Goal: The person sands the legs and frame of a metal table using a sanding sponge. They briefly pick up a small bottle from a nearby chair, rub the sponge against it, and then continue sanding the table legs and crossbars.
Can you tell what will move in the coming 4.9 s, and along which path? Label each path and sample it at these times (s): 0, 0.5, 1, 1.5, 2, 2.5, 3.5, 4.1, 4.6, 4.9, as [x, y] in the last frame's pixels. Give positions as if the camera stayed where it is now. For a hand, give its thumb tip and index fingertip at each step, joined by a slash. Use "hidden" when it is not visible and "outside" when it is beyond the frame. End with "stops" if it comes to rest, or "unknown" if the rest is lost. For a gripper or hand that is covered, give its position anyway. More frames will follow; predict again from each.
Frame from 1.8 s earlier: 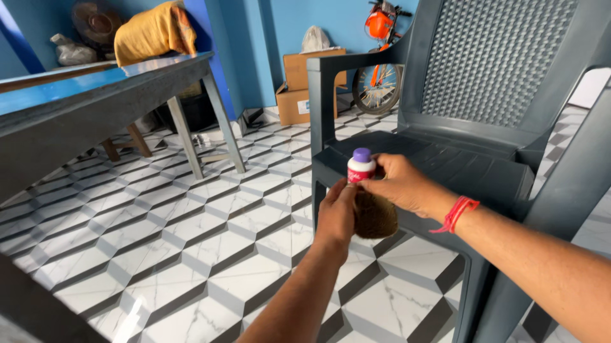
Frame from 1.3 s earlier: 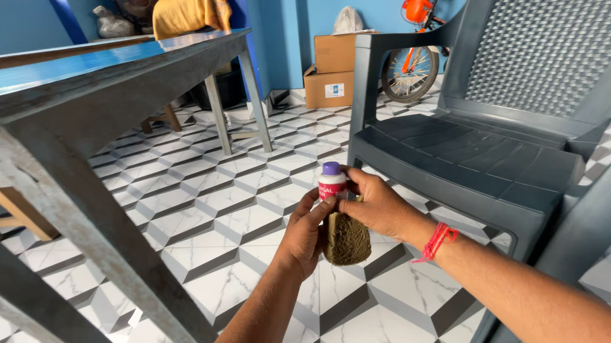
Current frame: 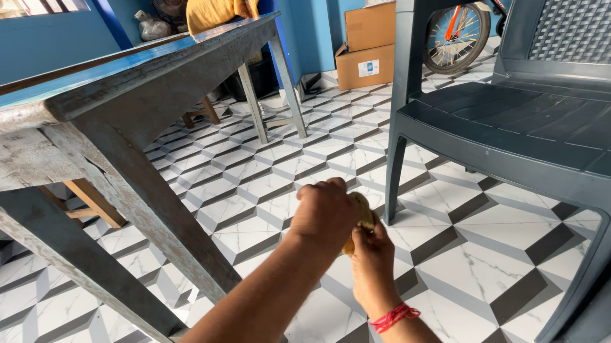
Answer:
small white bottle with purple cap and red label: hidden [395, 185] [534, 80] [585, 97] [607, 95] [602, 95] outside hidden hidden hidden
olive-yellow sanding sponge: [359, 219] [410, 179] [511, 151] outside outside outside [403, 115] outside outside outside
left hand: [335, 225]/[337, 203] [384, 213]/[370, 185] [513, 104]/[484, 92] [568, 112]/[538, 101] [594, 111]/[561, 103] [581, 122]/[543, 104] [382, 127]/[382, 94] outside outside outside
right hand: [352, 228]/[352, 221] [418, 190]/[414, 176] [524, 147]/[507, 138] outside outside outside [408, 125]/[401, 92] outside outside outside

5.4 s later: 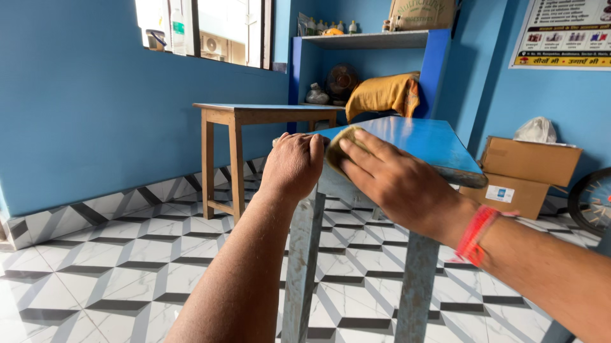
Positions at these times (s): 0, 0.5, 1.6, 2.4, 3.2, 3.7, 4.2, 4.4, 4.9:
olive-yellow sanding sponge: [345, 149] [294, 145] [343, 156] [421, 201] [337, 181] [302, 175] [292, 172] [331, 179] [360, 208]
left hand: [316, 139]/[321, 151] [279, 125]/[295, 139] [340, 120]/[343, 143] [414, 151]/[416, 156] [417, 154]/[409, 165] [409, 154]/[409, 168] [414, 153]/[411, 163] [418, 156]/[416, 165] [445, 167]/[444, 162]
right hand: [366, 178]/[347, 162] [308, 167]/[283, 153] [361, 179]/[350, 162] [441, 239]/[420, 210] [357, 210]/[343, 191] [326, 203]/[307, 180] [313, 198]/[295, 174] [353, 209]/[343, 189] [449, 234]/[425, 211]

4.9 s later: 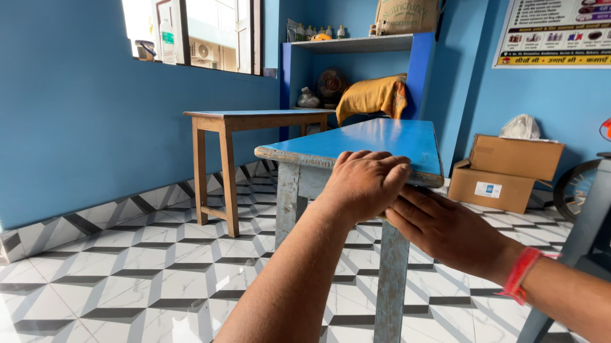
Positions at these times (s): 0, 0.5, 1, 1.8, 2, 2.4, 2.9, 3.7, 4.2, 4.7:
olive-yellow sanding sponge: [329, 207] [358, 234] [387, 262] [363, 340] outside outside outside outside outside outside
left hand: [401, 165]/[404, 161] [437, 210]/[443, 166] [391, 335]/[373, 280] outside outside outside outside outside outside outside
right hand: [410, 229]/[387, 208] [421, 255]/[411, 231] [413, 291]/[398, 278] outside outside outside outside outside outside outside

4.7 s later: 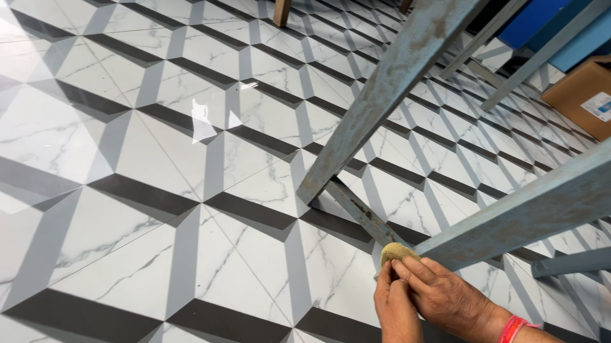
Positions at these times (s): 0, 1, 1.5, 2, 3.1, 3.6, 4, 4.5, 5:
olive-yellow sanding sponge: [398, 255] [334, 218] [295, 191] [267, 181] [260, 175] [365, 47] outside hidden hidden
left hand: [399, 278]/[394, 260] [343, 233]/[348, 217] [288, 201]/[299, 193] [259, 197]/[266, 189] [256, 191]/[266, 180] [367, 69]/[362, 63] outside unknown
right hand: [409, 291]/[396, 273] [358, 245]/[343, 220] [311, 216]/[298, 202] [285, 208]/[277, 193] [277, 198]/[271, 190] [382, 90]/[367, 69] outside outside outside

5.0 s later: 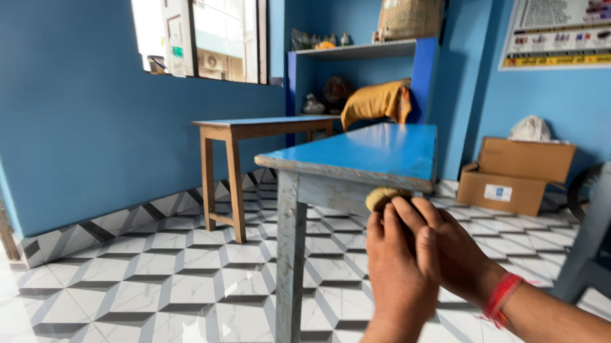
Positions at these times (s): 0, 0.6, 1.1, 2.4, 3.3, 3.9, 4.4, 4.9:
olive-yellow sanding sponge: [386, 200] [386, 342] outside [400, 186] outside outside [386, 311] [399, 175]
left hand: [427, 231]/[389, 202] outside outside [429, 182]/[412, 181] outside outside [398, 315]/[399, 312] [432, 170]/[427, 175]
right hand: [399, 244]/[389, 214] outside outside [419, 217]/[407, 198] outside outside [412, 340]/[394, 326] [427, 208]/[411, 187]

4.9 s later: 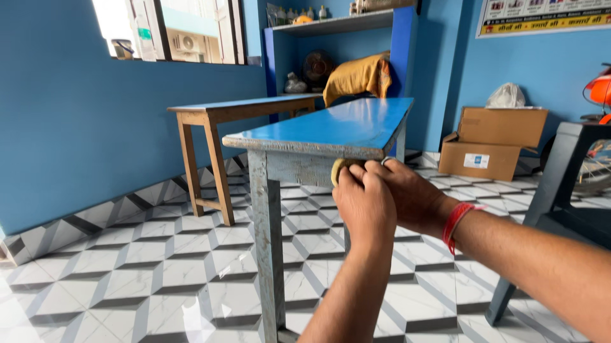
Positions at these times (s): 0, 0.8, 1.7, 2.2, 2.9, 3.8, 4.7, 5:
olive-yellow sanding sponge: [344, 172] outside [346, 333] [340, 206] [346, 275] outside [346, 179] [341, 161]
left hand: [365, 169]/[366, 171] outside [347, 335]/[350, 333] [354, 204]/[361, 209] [360, 287]/[353, 281] outside [364, 181]/[367, 185] [364, 166]/[357, 165]
right hand: [369, 199]/[355, 182] outside outside/[367, 341] [358, 230]/[349, 216] [364, 304]/[347, 286] outside [360, 212]/[352, 188] [360, 187]/[350, 168]

